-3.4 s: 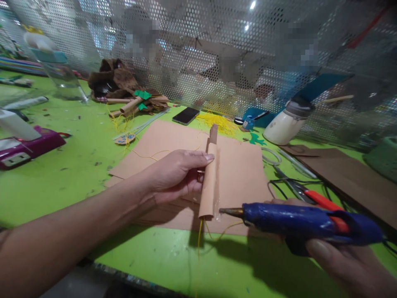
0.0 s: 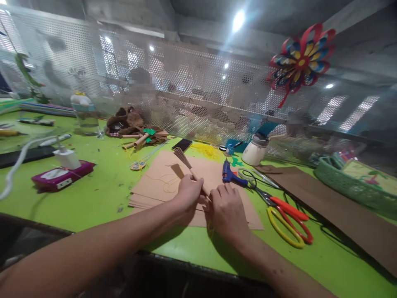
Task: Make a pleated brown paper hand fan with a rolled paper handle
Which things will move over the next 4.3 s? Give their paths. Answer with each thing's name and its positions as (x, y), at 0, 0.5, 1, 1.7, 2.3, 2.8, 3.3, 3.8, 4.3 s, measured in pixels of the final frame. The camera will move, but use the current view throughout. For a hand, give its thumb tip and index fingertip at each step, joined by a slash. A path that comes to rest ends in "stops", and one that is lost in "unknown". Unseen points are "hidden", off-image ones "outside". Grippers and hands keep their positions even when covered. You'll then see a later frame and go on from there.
pleated brown paper fan with rolled handle and yellow strings: (195, 176) (198, 180) (192, 188) (195, 196) (196, 192) stops
right hand: (209, 198)/(212, 201) (217, 201)/(215, 204) (215, 205)/(214, 208) (218, 208)/(216, 213) (219, 201)/(216, 209) stops

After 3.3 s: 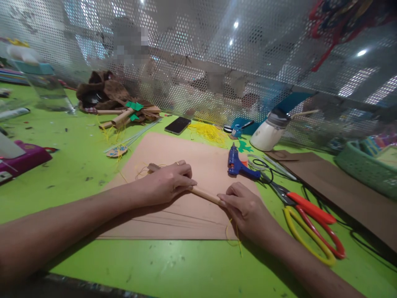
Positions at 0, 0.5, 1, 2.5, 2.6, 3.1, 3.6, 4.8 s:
left hand: (195, 187)/(196, 191) (194, 186)/(196, 191) (195, 186)/(196, 192) (194, 186)/(191, 193) (193, 186)/(192, 193) (192, 187)/(187, 195) stops

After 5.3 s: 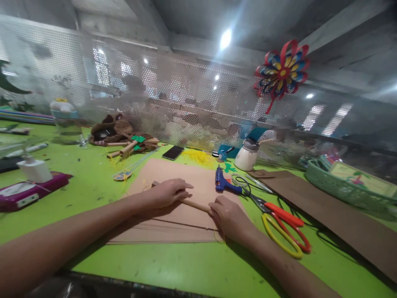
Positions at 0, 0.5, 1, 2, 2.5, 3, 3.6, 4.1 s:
pleated brown paper fan with rolled handle and yellow strings: (185, 201) (196, 199) (204, 180) (200, 183) (205, 193) (205, 195) (207, 199) (194, 187)
left hand: (189, 193)/(194, 190) (191, 208)/(192, 211) (192, 210)/(189, 217) (204, 186)/(204, 185) (208, 197)/(208, 195) (208, 198)/(206, 197) (211, 202)/(208, 202) (200, 184)/(196, 186)
right hand: (210, 210)/(213, 216) (212, 206)/(209, 209) (219, 194)/(213, 195) (212, 210)/(201, 215) (216, 211)/(208, 189) (213, 222)/(207, 191) (212, 218)/(209, 188) (203, 206)/(198, 207)

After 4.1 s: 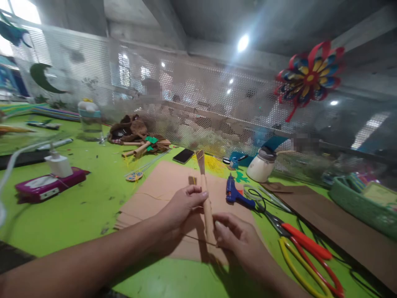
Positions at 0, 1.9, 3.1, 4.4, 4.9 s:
pleated brown paper fan with rolled handle and yellow strings: (206, 198) (221, 202) (206, 193) (195, 182) (204, 186)
left hand: (212, 195)/(207, 197) (231, 190)/(229, 197) (215, 185)/(214, 193) (201, 173)/(210, 172) (214, 189)/(216, 192)
right hand: (215, 221)/(209, 220) (222, 235)/(209, 236) (245, 179)/(240, 186) (220, 219)/(212, 224) (231, 168)/(226, 164)

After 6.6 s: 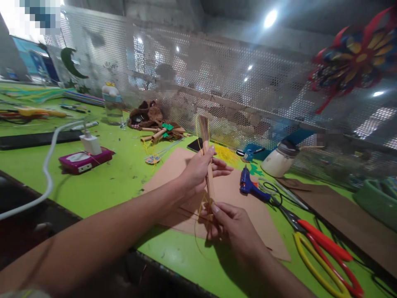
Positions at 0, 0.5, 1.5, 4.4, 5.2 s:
pleated brown paper fan with rolled handle and yellow strings: (208, 166) (209, 169) (209, 171) (206, 156) (207, 154)
left hand: (213, 148)/(216, 152) (212, 152)/(217, 157) stops
right hand: (209, 202)/(202, 210) (212, 201)/(206, 205) (210, 206)/(213, 215) unknown

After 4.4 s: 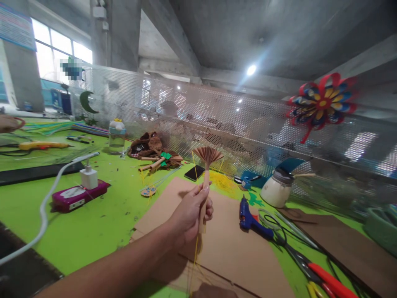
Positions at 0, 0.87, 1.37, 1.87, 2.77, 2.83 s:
pleated brown paper fan with rolled handle and yellow strings: (205, 189) (205, 186) (217, 197) (238, 211) (234, 208) (232, 208)
left hand: (208, 188)/(211, 185) (208, 185)/(213, 191) (222, 197)/(223, 208) (240, 222)/(236, 234) (235, 215)/(232, 228) (235, 214)/(231, 228)

